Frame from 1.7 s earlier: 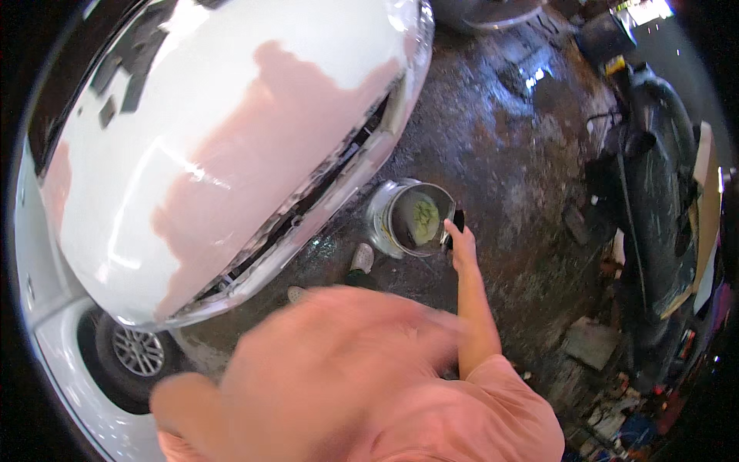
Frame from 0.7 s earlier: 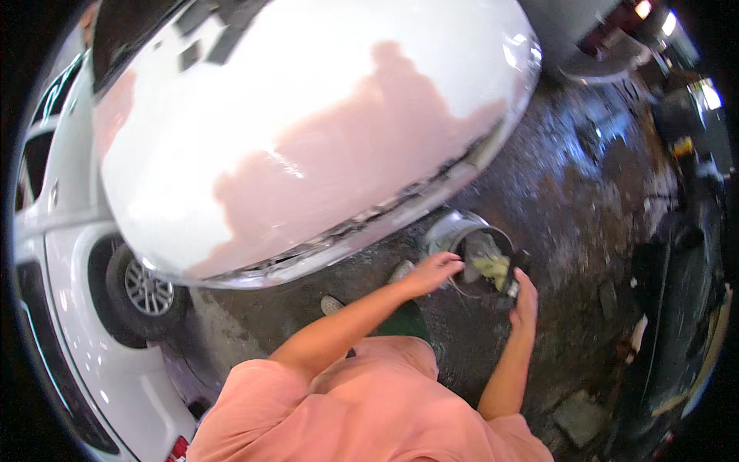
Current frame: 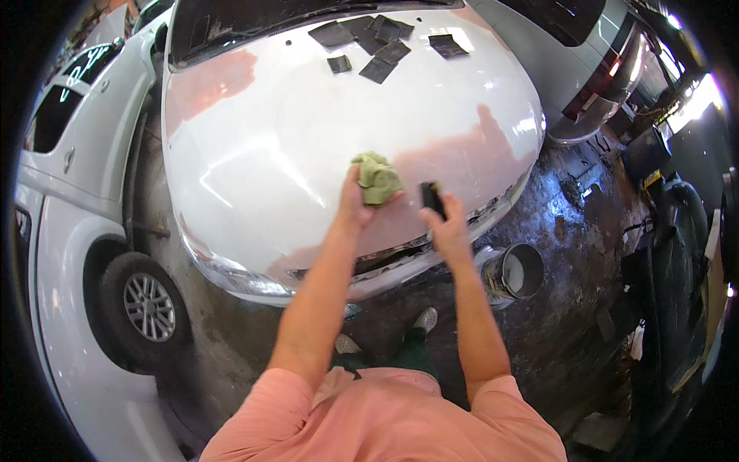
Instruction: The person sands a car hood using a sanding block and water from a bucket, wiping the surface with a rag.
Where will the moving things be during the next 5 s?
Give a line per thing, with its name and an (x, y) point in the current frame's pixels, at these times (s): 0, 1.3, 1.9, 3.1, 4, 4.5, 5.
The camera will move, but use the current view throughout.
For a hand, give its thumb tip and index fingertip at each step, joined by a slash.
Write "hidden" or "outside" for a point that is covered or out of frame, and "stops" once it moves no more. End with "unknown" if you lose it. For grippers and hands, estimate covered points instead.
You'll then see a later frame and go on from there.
light green rag: (376, 179) (297, 142) (308, 142) (286, 148) (342, 144) (343, 140) (334, 140)
black sanding block: (433, 201) (367, 171) (366, 129) (365, 178) (399, 190) (413, 207) (333, 219)
left hand: (368, 159)/(390, 158) (319, 168)/(299, 134) (320, 169)/(301, 136) (307, 172)/(282, 143) (337, 166)/(339, 144) (334, 163)/(339, 139) (329, 163)/(334, 137)
right hand: (433, 213)/(443, 194) (372, 185)/(365, 168) (361, 153)/(360, 133) (370, 195)/(363, 175) (380, 209)/(390, 190) (388, 219)/(400, 204) (340, 233)/(342, 215)

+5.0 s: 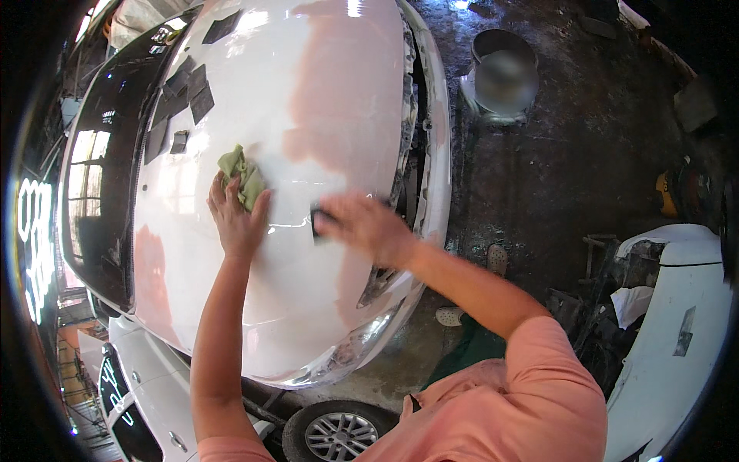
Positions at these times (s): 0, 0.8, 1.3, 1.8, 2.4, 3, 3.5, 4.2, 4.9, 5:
light green rag: (241, 176) (241, 172) (241, 171) (247, 162) (249, 166) (249, 176) (246, 170) (250, 174) (262, 206) (269, 217)
black sanding block: (323, 222) (339, 242) (351, 227) (367, 137) (333, 226) (327, 275) (340, 255) (377, 145) (361, 167) (380, 146)
left hand: (265, 192)/(239, 174) (263, 191)/(239, 174) (263, 188)/(239, 171) (267, 182)/(242, 164) (271, 184)/(245, 167) (268, 184)/(244, 179) (263, 191)/(255, 167) (271, 189)/(252, 167) (282, 230)/(268, 201) (284, 243)/(271, 215)
right hand: (345, 221)/(324, 208) (360, 234)/(340, 219) (373, 225)/(353, 212) (377, 174)/(364, 154) (342, 247)/(333, 224) (343, 269)/(325, 249) (359, 258)/(339, 244) (375, 184)/(366, 158) (362, 186)/(358, 162) (366, 180)/(366, 157)

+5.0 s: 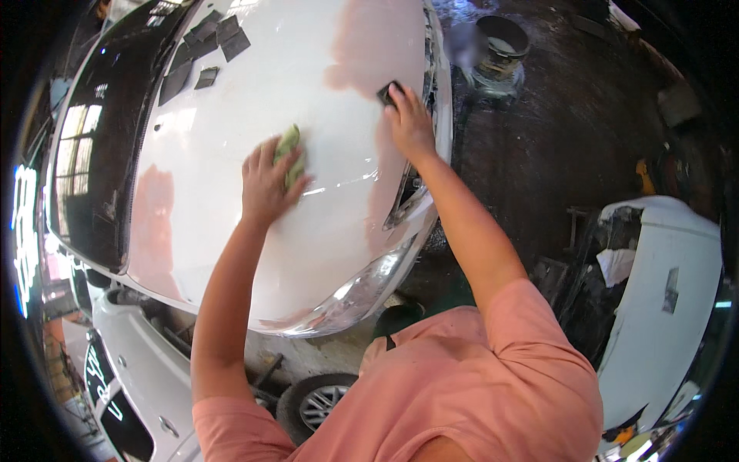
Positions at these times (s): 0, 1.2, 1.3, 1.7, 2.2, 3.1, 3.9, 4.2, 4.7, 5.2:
light green rag: (290, 154) (280, 141) stops
black sanding block: (390, 95) (328, 258) (350, 217) (381, 201) (340, 242) (370, 240) (381, 235) (381, 208) (340, 242) (380, 207)
left hand: (302, 179)/(292, 151) (287, 162)/(285, 133) stops
right hand: (378, 123)/(377, 104) (330, 263)/(330, 246) (344, 243)/(347, 225) (359, 226)/(366, 206) (341, 254)/(346, 237) (364, 257)/(366, 242) (369, 255)/(374, 238) (366, 232)/(378, 213) (340, 249)/(350, 232) (357, 224)/(373, 207)

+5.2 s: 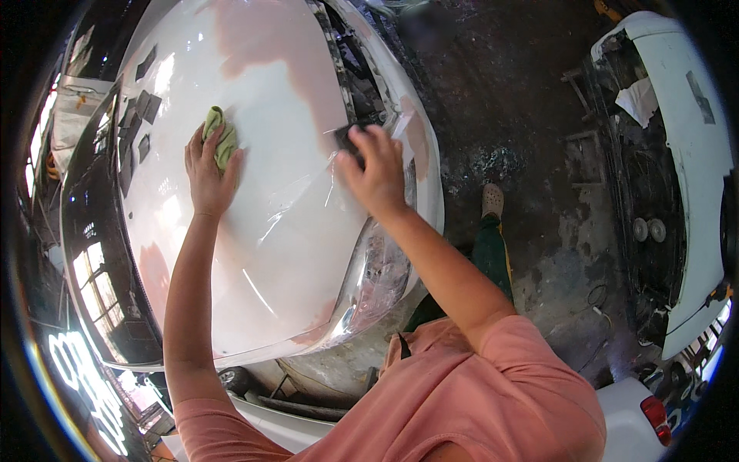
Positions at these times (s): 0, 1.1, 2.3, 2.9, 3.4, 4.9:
black sanding block: (349, 141) (359, 165) (318, 53) (309, 78) (319, 98) (308, 144)
right hand: (336, 173)/(341, 145) (357, 193)/(352, 167) (316, 76)/(320, 55) (318, 96)/(313, 72) (327, 110)/(319, 86) (319, 143)/(301, 125)

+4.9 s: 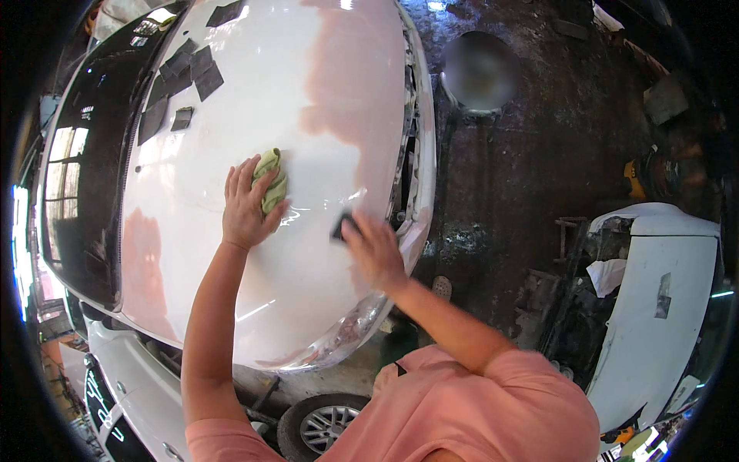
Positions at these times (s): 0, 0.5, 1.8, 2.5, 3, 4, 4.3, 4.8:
light green rag: (271, 179) (271, 176) (240, 158) (401, 104) (389, 208) (212, 227) stops
black sanding block: (344, 229) (332, 257) (269, 114) (540, 171) (570, 210) (583, 253) (609, 228) (619, 152)
left hand: (282, 200)/(273, 168) (284, 196)/(276, 170) (257, 163)/(237, 145) (407, 124)/(412, 114) (390, 234)/(396, 220) (374, 156)/(335, 132) (315, 97)/(274, 106) (348, 107)/(306, 121)
right hand: (352, 230)/(347, 210) (339, 251)/(331, 234) (290, 127)/(274, 112) (543, 185)/(540, 166) (568, 222)/(572, 204) (582, 263)/(591, 248) (605, 230)/(611, 217) (618, 157)/(620, 144)

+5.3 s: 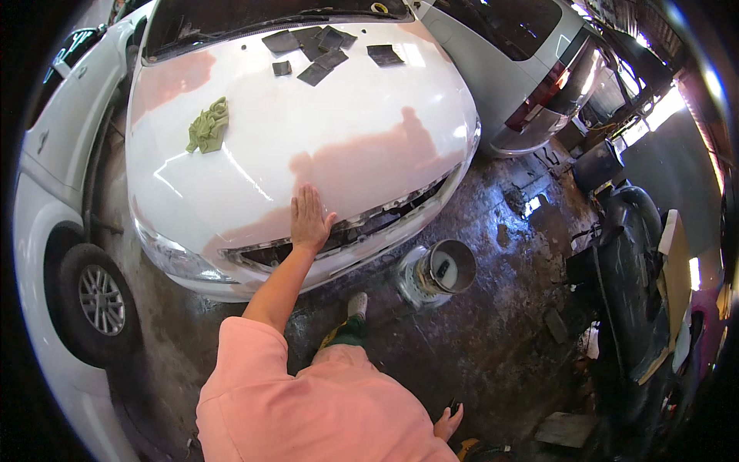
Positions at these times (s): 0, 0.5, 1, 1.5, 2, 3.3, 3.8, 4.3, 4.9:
black sanding block: (453, 408) (458, 396) (450, 400) (436, 396) (400, 414) (433, 372) (439, 368) (396, 395) (404, 371)
left hand: (333, 214)/(312, 188) (321, 252)/(318, 221) (345, 241)/(357, 210) (307, 245)/(322, 217) (298, 244)/(315, 220) (399, 187)/(416, 162) (373, 211)/(391, 184) (355, 210)/(376, 184) (363, 211)/(382, 189)
right hand: (448, 409)/(461, 405) (452, 397)/(466, 390) (445, 401)/(460, 394) (429, 399)/(443, 394) (396, 412)/(407, 412) (432, 368)/(438, 374) (437, 365)/(443, 370) (396, 390)/(399, 396) (405, 367)/(408, 369)

